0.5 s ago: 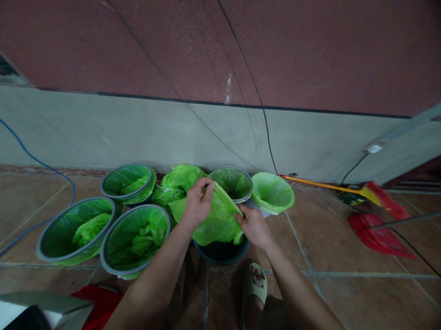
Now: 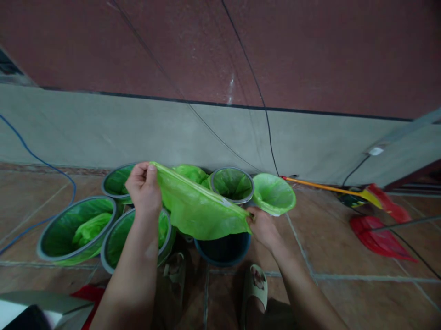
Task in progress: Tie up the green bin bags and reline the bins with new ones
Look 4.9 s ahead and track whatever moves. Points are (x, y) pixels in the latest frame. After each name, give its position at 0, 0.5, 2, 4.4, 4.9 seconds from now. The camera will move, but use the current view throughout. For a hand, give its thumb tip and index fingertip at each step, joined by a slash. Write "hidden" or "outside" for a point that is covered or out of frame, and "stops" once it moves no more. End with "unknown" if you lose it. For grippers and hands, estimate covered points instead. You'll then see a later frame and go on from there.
green plastic bin bag: (198, 205) (195, 204) (204, 215) (237, 216) (238, 214)
left hand: (154, 163)/(153, 171) (122, 163)/(123, 173) (185, 168)/(184, 174) (179, 174)/(177, 173) (182, 193)/(188, 181)
right hand: (250, 219)/(244, 220) (252, 208)/(253, 210) (232, 231)/(237, 197) unknown

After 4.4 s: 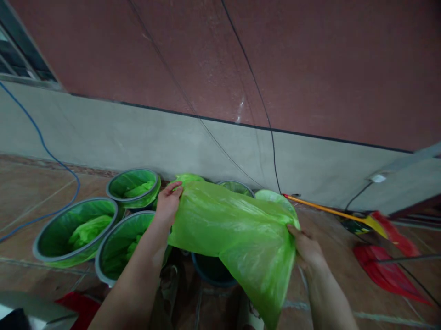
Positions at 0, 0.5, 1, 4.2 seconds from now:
green plastic bin bag: (240, 234) (241, 231) (237, 231) (225, 253)
left hand: (187, 185)/(185, 184) (188, 205)/(194, 192) (178, 206)/(186, 197) (223, 249)/(221, 244)

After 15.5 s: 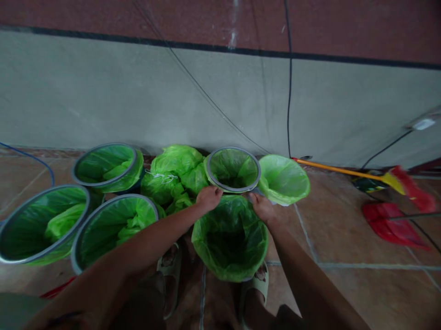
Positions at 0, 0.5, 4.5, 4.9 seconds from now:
green plastic bin bag: (230, 237) (229, 239) (215, 240) (215, 240)
left hand: (222, 192)/(218, 195) (221, 204)/(219, 201) (202, 204)/(202, 195) (192, 194)/(192, 194)

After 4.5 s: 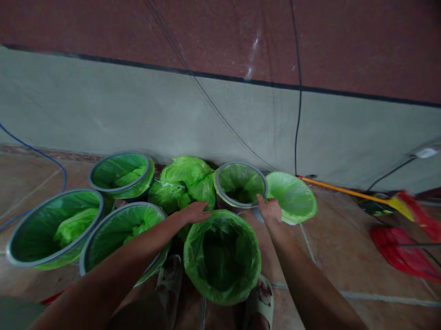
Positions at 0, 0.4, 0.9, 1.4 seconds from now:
gray plastic bin rim ring: (242, 184) (246, 178) (226, 252) (223, 250)
left hand: (211, 216)/(210, 207) (202, 205)/(202, 206) (203, 220)/(200, 223) (195, 231)/(194, 227)
right hand: (258, 196)/(266, 201) (265, 192)/(269, 195) (265, 256)/(262, 252) (260, 249)/(257, 241)

